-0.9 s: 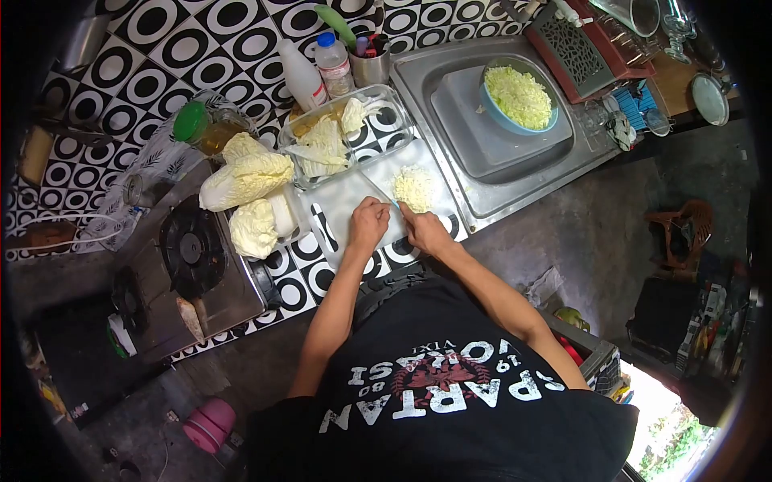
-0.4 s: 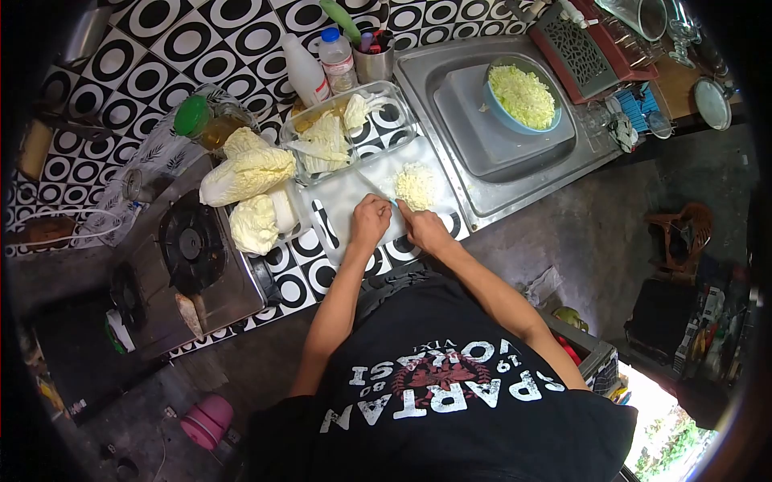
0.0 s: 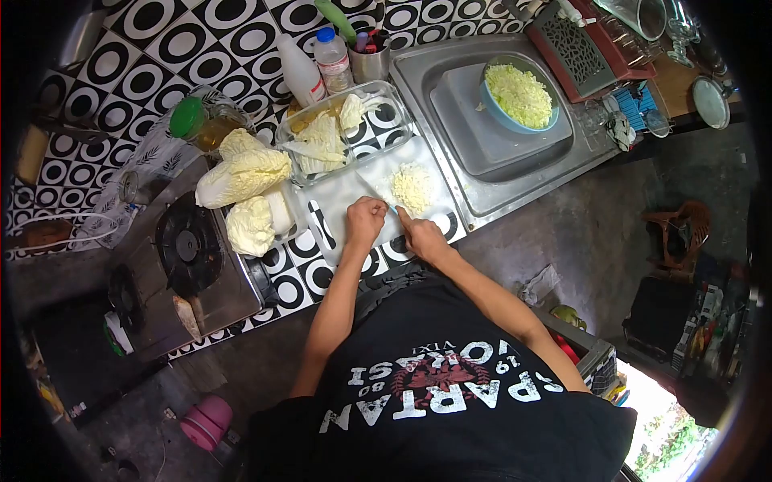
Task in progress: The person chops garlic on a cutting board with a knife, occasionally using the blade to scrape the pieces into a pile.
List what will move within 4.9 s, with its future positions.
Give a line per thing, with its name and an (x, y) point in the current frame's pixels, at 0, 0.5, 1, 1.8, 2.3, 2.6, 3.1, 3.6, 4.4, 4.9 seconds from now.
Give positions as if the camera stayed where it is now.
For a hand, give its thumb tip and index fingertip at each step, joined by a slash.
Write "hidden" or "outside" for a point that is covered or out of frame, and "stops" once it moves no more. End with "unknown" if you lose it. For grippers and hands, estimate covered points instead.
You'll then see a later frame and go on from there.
right hand: (410, 233)/(400, 208) (415, 238)/(406, 212) (416, 237)/(408, 213) (408, 243)/(391, 201) (412, 244)/(392, 207) stops

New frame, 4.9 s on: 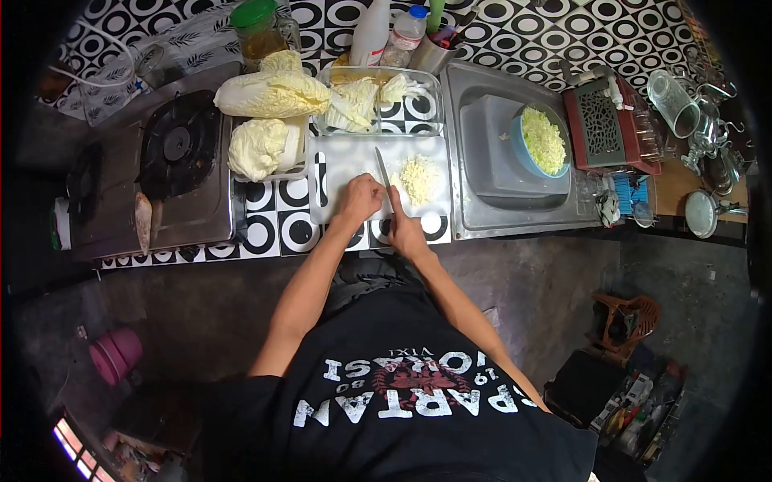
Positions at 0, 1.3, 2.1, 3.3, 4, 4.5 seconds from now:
kitchen knife with light blue handle: (387, 182) (387, 187) (387, 189) (393, 196) (445, 198) (576, 233)
pile of chopped garlic: (417, 178) (417, 178) (417, 178) (417, 178) (427, 188) (490, 238)
left hand: (380, 192)/(382, 190) (379, 190)/(377, 191) (379, 191)/(378, 191) (376, 197)/(378, 193) (314, 291)/(310, 279) (391, 322)/(390, 312)
right hand: (395, 221)/(395, 183) (393, 226)/(396, 189) (397, 229)/(398, 191) (400, 238)/(404, 201) (442, 225)/(448, 198) (544, 259)/(542, 243)

